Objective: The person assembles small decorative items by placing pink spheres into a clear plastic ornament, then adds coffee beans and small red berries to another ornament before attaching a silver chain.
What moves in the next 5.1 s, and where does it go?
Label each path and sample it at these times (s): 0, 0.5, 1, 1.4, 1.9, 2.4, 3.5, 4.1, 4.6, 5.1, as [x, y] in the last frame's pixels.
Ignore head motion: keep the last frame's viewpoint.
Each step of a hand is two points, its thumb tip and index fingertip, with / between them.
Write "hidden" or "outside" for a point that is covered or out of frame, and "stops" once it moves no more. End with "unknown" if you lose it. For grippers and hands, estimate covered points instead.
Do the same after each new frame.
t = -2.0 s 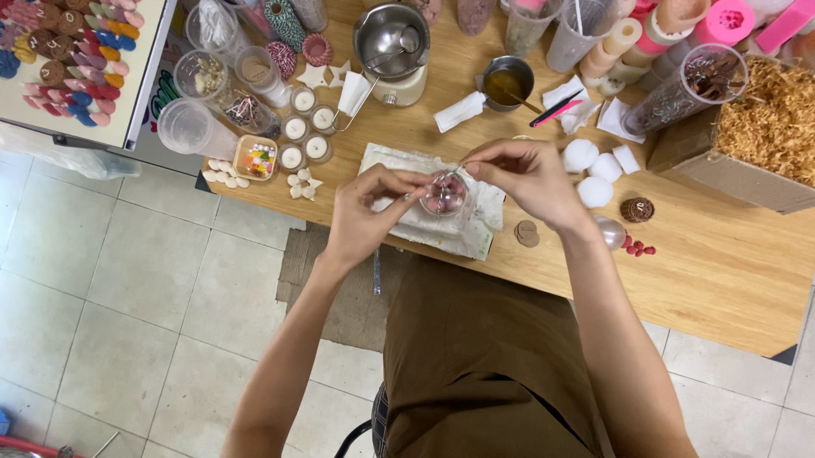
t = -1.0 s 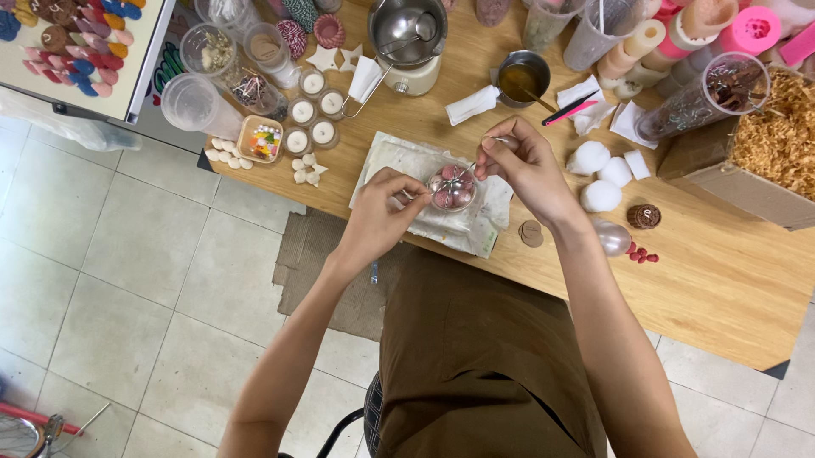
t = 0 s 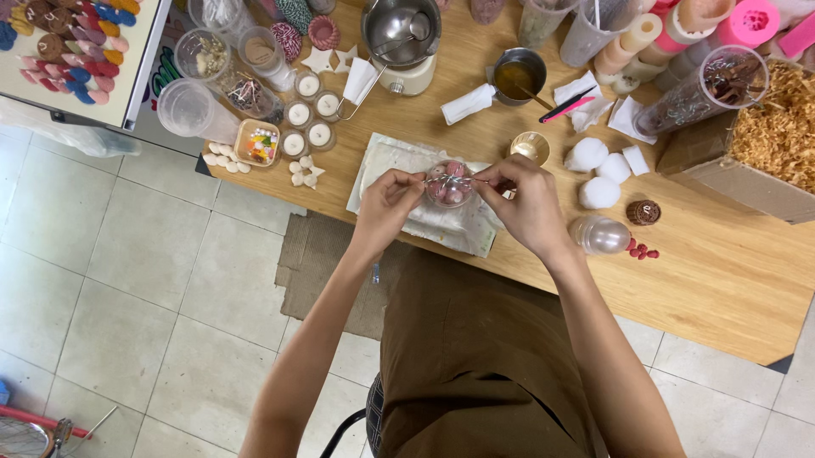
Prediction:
clear domed cup with pink decorations: [448, 184] [451, 187] [454, 186] [456, 190] [457, 193] [464, 193] [463, 197] [461, 194] [458, 195] [471, 198]
striped twine bow: [450, 181] [453, 183] [457, 178] [461, 174] [459, 174] [466, 178] [463, 182] [462, 179] [463, 180] [471, 183]
left hand: [419, 186]/[422, 186] [427, 193]/[424, 192] [438, 178]/[447, 184] [450, 175]/[455, 165] [447, 172]/[449, 166] [462, 179]/[460, 171] [458, 172]/[453, 169] [455, 172]/[451, 167] [452, 174]/[450, 168] [463, 183]/[458, 175]
right hand: [477, 186]/[481, 181] [479, 186]/[482, 180] [481, 178]/[478, 171] [478, 169]/[472, 158] [472, 164]/[468, 158] [471, 160]/[464, 146] [471, 163]/[473, 161] [472, 171]/[481, 169] [475, 185]/[482, 177] [480, 185]/[474, 167]

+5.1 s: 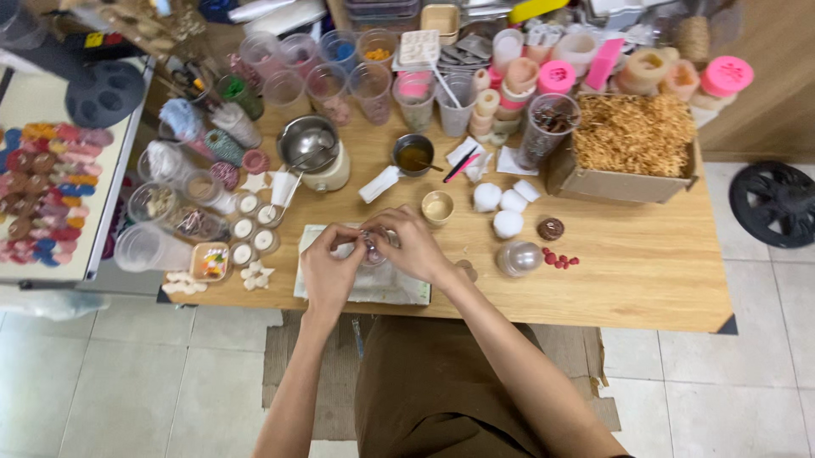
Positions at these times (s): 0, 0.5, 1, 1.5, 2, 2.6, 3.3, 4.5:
clear domed cup with pink decorations: [372, 251] [375, 249] [370, 248] [365, 246] [358, 244] [350, 235] stops
left hand: [361, 241]/[356, 235] [369, 241]/[364, 238] [357, 249]/[353, 243] [354, 257]/[351, 249] [353, 262]/[327, 242] [359, 249]/[345, 240] [355, 244]/[348, 237] [359, 230]/[358, 225]
right hand: [376, 239]/[367, 226] [377, 234]/[369, 225] [374, 228]/[373, 225] [372, 223]/[373, 221] [381, 234]/[381, 225] [370, 240]/[372, 231] [364, 246]/[363, 225] [363, 238]/[366, 229]

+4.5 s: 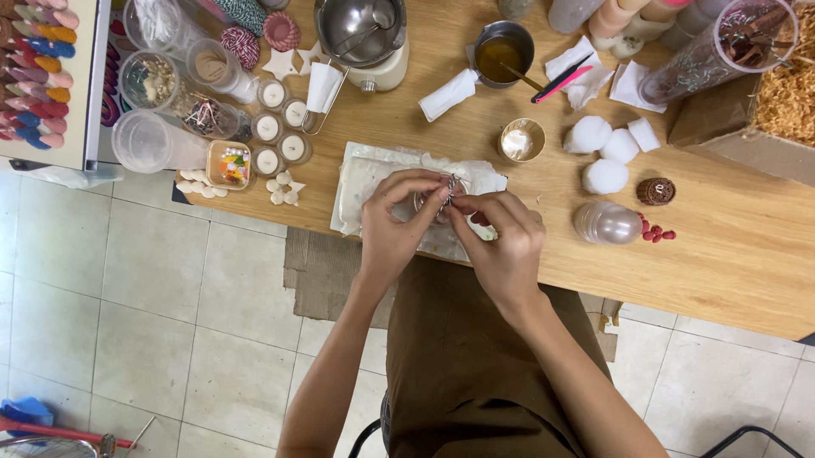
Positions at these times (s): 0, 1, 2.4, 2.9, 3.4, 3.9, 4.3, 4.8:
clear domed cup with pink decorations: [439, 201] [441, 199] [459, 212] [468, 204] [447, 204] [446, 207] [445, 209] [437, 213]
striped twine bow: [451, 191] [456, 190] [460, 208] [467, 197] [456, 193] [452, 198] [452, 202] [443, 206]
left hand: [444, 193]/[443, 184] [444, 194]/[443, 184] [482, 238]/[455, 176] [498, 231]/[454, 170] [470, 207]/[438, 170] [425, 234]/[431, 163] [433, 222]/[434, 182] [429, 224]/[429, 200]
right hand: [451, 208]/[459, 198] [458, 210]/[461, 201] [505, 219]/[516, 189] [536, 239]/[544, 207] [481, 152]/[472, 140] [483, 225]/[487, 194] [456, 225]/[465, 191] [451, 228]/[457, 200]

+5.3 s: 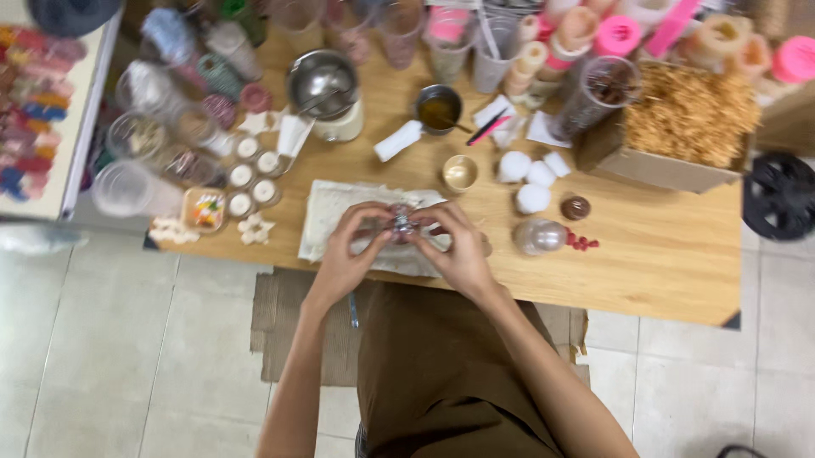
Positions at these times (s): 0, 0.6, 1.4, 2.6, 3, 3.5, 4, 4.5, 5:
clear domed cup with pink decorations: [401, 224] [396, 221] [537, 266] [740, 323] [731, 319] [738, 314] stops
striped twine bow: [402, 221] [404, 214] [549, 265] [751, 326] [745, 322] [751, 317] stops
left hand: [390, 232]/[388, 215] [398, 250]/[363, 182] [515, 291]/[518, 217] [540, 352]/[578, 283] [533, 342]/[566, 277] [503, 331]/[510, 281] [482, 317]/[477, 281] [448, 289]/[444, 258] [278, 228]/[270, 214]
right hand: [411, 237]/[413, 215] [412, 254]/[433, 179] [540, 301]/[600, 231] [714, 316]/[763, 325] [711, 311]/[755, 322] [597, 308]/[621, 306] [527, 206]/[543, 182] [445, 189]/[454, 161] [455, 189]/[456, 174]

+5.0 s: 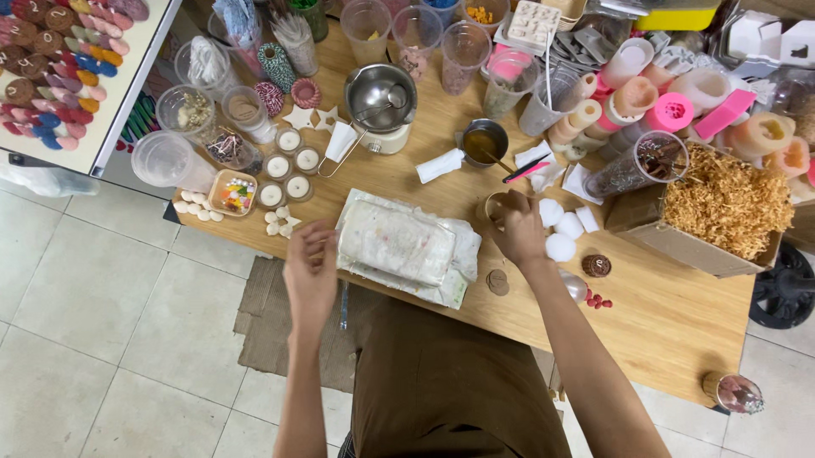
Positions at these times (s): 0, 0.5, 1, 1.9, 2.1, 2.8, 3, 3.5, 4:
gold paper cupcake cup: [498, 209] [511, 197] [421, 257] [434, 264] [428, 258] [405, 257] [407, 255] [413, 256] [410, 272]
white foam filler piece: [587, 219] [587, 219] [587, 219] [596, 214] [558, 219] [403, 257] [406, 253] [414, 253] [415, 271]
left hand: [331, 239]/[323, 224] [376, 248]/[369, 230] [419, 263]/[399, 233] [459, 282]/[426, 225] [453, 268]/[405, 219] [416, 270]/[381, 225] [413, 268]/[382, 224] [413, 277]/[393, 226] [432, 299]/[368, 244]
right hand: [493, 223]/[497, 208] [502, 219]/[507, 208] [479, 283]/[475, 256] [579, 221]/[605, 200] [536, 232]/[567, 201] [405, 282]/[408, 254] [412, 280]/[410, 259] [407, 290]/[414, 269] [632, 259]/[648, 241]

